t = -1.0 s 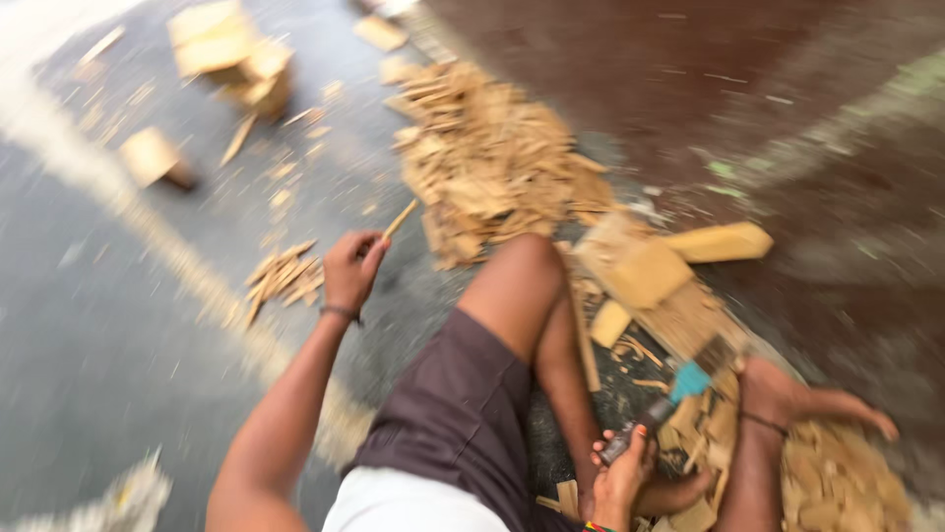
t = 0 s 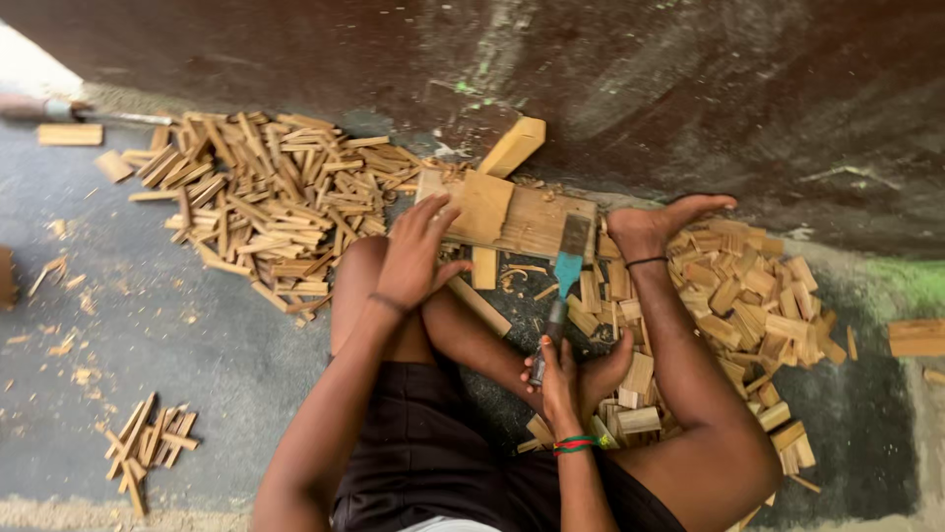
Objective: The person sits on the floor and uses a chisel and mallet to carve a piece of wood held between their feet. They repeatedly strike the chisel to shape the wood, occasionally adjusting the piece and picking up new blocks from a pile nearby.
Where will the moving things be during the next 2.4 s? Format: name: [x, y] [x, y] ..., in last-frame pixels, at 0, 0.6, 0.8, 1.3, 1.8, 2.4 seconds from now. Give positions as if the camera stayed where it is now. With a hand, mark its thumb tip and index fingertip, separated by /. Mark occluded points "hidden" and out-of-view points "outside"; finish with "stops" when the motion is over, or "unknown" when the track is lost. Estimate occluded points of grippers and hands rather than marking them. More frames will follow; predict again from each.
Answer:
left hand: [470, 266]/[452, 209] [493, 229]/[488, 187] [493, 229]/[486, 185] [450, 221]/[428, 184] [281, 211]/[274, 187] [288, 169]/[286, 160]

